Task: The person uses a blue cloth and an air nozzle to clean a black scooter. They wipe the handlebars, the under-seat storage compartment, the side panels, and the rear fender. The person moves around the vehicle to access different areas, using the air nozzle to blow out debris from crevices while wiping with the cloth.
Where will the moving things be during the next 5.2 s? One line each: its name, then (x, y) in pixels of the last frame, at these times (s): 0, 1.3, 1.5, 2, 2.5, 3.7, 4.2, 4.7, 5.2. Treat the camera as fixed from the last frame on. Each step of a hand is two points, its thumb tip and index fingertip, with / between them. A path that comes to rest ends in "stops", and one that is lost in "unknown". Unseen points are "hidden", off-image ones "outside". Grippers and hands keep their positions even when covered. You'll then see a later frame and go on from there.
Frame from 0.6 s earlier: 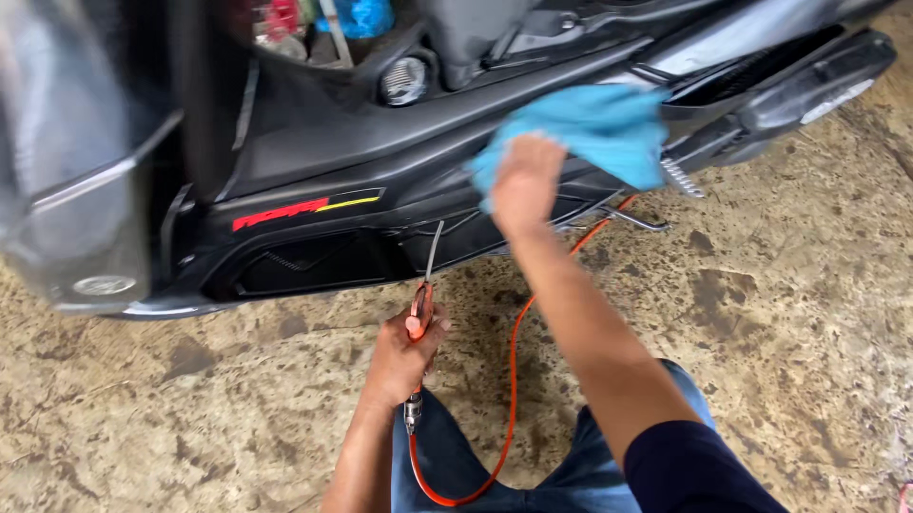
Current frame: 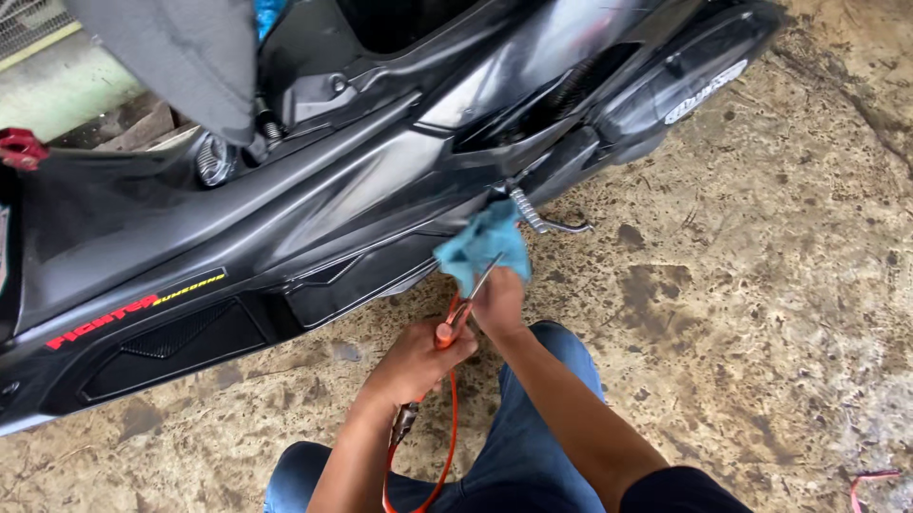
blue cleaning cloth: (485, 248) (678, 90) (693, 76) (702, 46) outside outside outside outside outside
orange air blow gun with hose: (451, 325) (579, 191) (601, 165) (659, 165) (741, 107) (777, 45) (783, 8) (800, 7) (800, 2)
left hand: (473, 341)/(469, 343) (610, 177)/(611, 188) (632, 160)/(633, 167) (687, 166)/(690, 173) (770, 98)/(762, 114) (809, 31)/(801, 47) outside/(813, 15) outside/(827, 7) outside
right hand: (477, 273)/(472, 255) (633, 87)/(646, 69) (630, 83)/(648, 64) (652, 73)/(669, 49) outside outside outside outside outside

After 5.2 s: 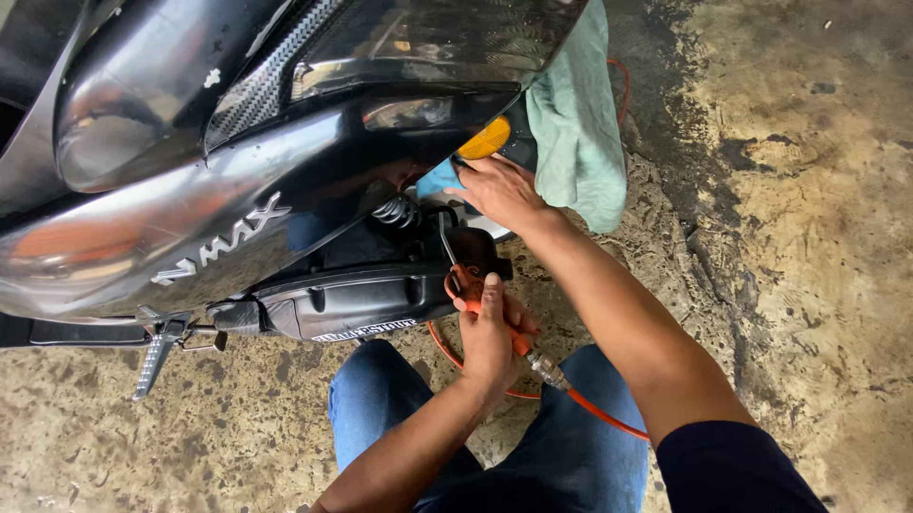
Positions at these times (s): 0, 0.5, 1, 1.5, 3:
blue cleaning cloth: (438, 180) (514, 185) (619, 283) (777, 200) hidden
orange air blow gun with hose: (475, 295) (471, 288) (555, 292) (675, 316) hidden
left hand: (494, 278)/(503, 294) (496, 278)/(503, 295) (578, 282)/(594, 291) (721, 295)/(726, 295) unknown
right hand: (459, 192)/(461, 172) (515, 197)/(523, 186) (627, 247)/(614, 234) (711, 295)/(744, 231) unknown

